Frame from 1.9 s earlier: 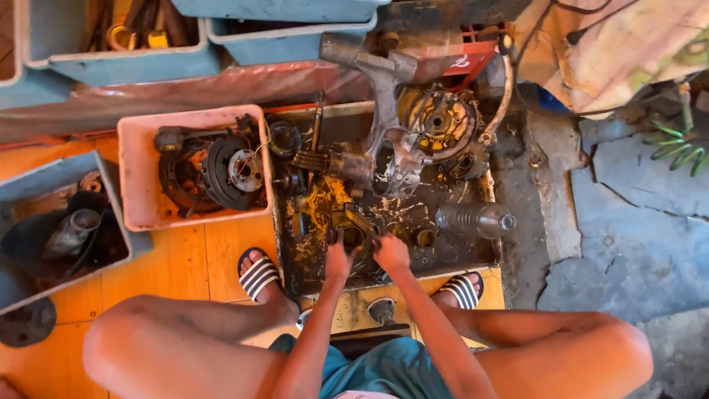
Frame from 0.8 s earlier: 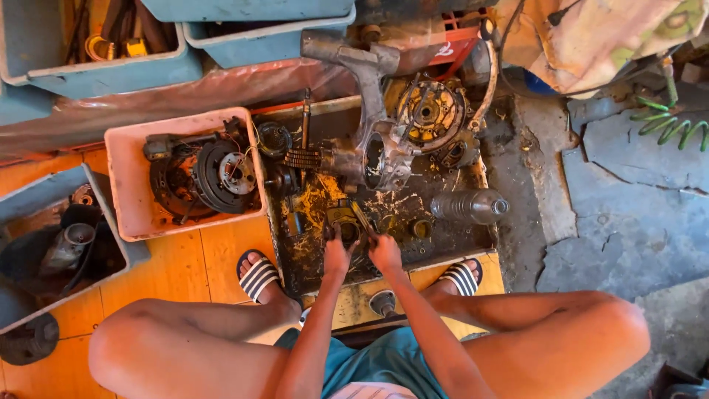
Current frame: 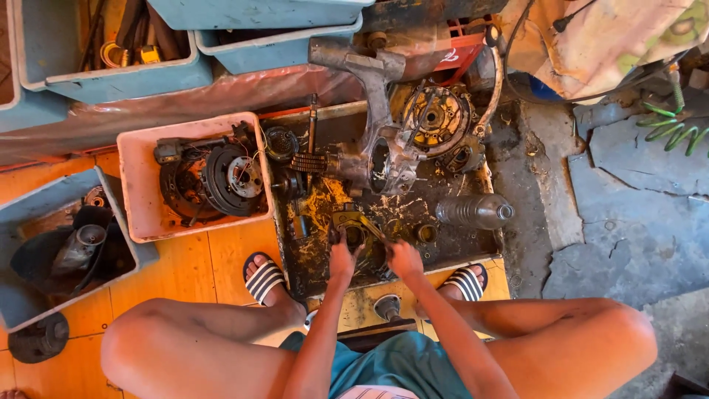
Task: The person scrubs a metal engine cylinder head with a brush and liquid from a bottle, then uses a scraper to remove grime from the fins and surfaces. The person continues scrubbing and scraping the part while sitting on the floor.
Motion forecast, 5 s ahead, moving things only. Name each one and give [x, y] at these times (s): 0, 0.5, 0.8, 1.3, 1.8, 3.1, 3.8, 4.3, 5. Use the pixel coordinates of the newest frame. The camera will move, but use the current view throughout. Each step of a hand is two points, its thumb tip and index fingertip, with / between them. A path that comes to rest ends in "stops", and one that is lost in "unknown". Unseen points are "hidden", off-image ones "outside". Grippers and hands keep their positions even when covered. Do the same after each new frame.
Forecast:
scrubbing brush: [376, 233] [370, 222] [358, 219] [365, 219] [370, 225] [370, 243] [368, 250] [368, 247] [363, 228]
right hand: [387, 256]/[386, 248] [391, 237]/[388, 232] [382, 232]/[379, 230] [382, 242]/[384, 232] [376, 246]/[379, 245] [372, 273]/[378, 269] [378, 259]/[370, 267] [373, 270]/[378, 273] [361, 255]/[366, 246]

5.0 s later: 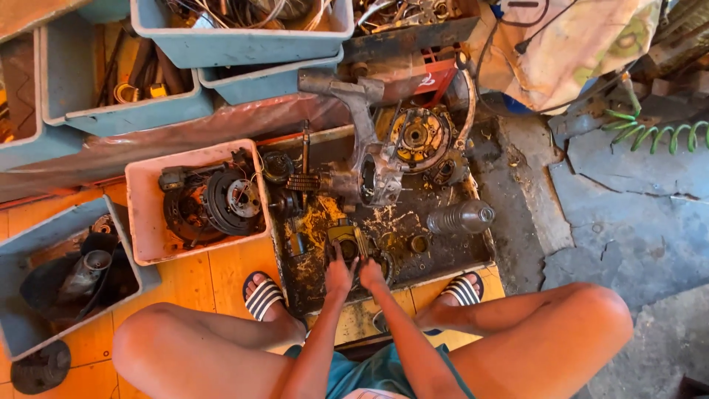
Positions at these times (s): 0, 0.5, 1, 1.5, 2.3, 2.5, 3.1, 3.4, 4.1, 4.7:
scrubbing brush: [361, 245] [373, 239] [373, 235] [360, 234] [354, 231] [349, 233] [341, 233] [337, 240] [356, 236] [382, 235]
left hand: [357, 257]/[336, 242] [358, 257]/[345, 245] [352, 274]/[351, 254] [344, 254]/[329, 254] [334, 246]/[330, 250] [331, 248]/[331, 256] [341, 244]/[326, 252] [336, 248]/[324, 254] [339, 251]/[333, 253] [360, 247]/[338, 249]
right hand: [360, 271]/[365, 262] [359, 256]/[371, 255] [363, 246]/[372, 249] [353, 250]/[357, 252] [348, 247]/[352, 257] [346, 246]/[350, 254] [343, 250]/[346, 248] [338, 255]/[339, 254] [348, 251]/[360, 252] [370, 252]/[379, 250]

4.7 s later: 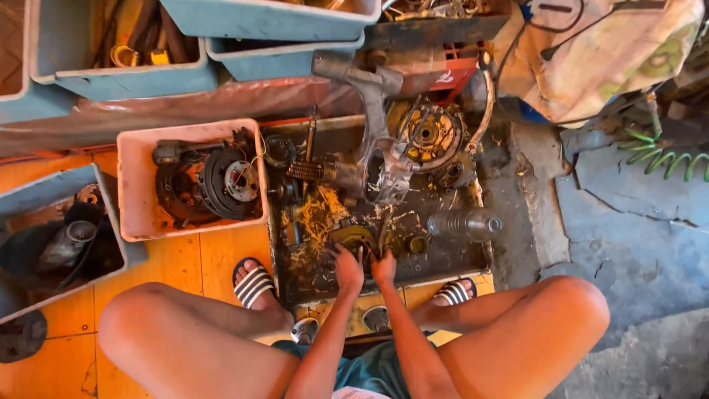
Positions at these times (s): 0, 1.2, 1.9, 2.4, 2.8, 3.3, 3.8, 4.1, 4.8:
finned metal engine cylinder head: [353, 243] [338, 253] [330, 252] [327, 250] [329, 250] [331, 256] [349, 241] [384, 210] [408, 171]
scrubbing brush: [383, 233] [314, 248] [303, 245] [365, 232] [357, 236] [354, 237] [380, 227] [432, 195] [451, 157]
left hand: [362, 245]/[338, 244] [307, 250]/[304, 253] [312, 252]/[307, 247] [310, 243]/[298, 247] [310, 241]/[297, 245] [306, 242]/[296, 253] [341, 232]/[305, 238] [385, 216]/[335, 195] [404, 176]/[373, 160]
right hand: [370, 249]/[379, 247] [317, 263]/[322, 269] [313, 265]/[312, 265] [344, 246]/[365, 244] [348, 251]/[352, 251] [337, 251]/[340, 260] [356, 252]/[363, 252] [388, 235]/[398, 239] [420, 185]/[420, 192]

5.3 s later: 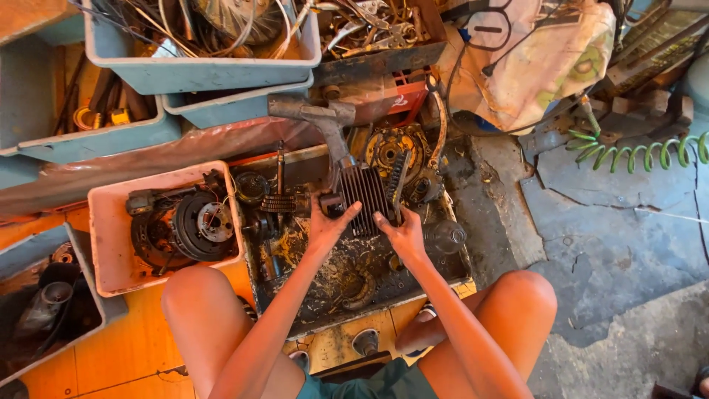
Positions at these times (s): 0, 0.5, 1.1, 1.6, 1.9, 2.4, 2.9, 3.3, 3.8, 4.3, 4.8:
finned metal engine cylinder head: [362, 201] [361, 206] [361, 203] [350, 236] [343, 252] [344, 252] [351, 254] [350, 258] [349, 268] [346, 274] [343, 274]
scrubbing brush: [398, 181] [397, 187] [399, 184] [395, 207] [362, 233] [371, 219] [389, 215] [372, 221] [358, 234] [339, 254] [333, 261]
left hand: [360, 207]/[331, 197] [361, 218]/[320, 204] [354, 218]/[326, 203] [317, 221]/[322, 231] [331, 249]/[312, 266] [321, 252]/[311, 267] [321, 261]/[320, 267] [335, 254]/[315, 272] [333, 244]/[318, 268] [338, 260]/[323, 279] [334, 267]/[328, 280]
right hand: [378, 213]/[381, 217] [375, 220]/[378, 219] [377, 217]/[382, 213] [362, 249]/[373, 250] [350, 269]/[359, 261] [349, 263]/[358, 256] [367, 251]/[373, 255] [354, 264]/[368, 263] [348, 272]/[365, 268] [341, 289]/[355, 279] [338, 295]/[348, 276]

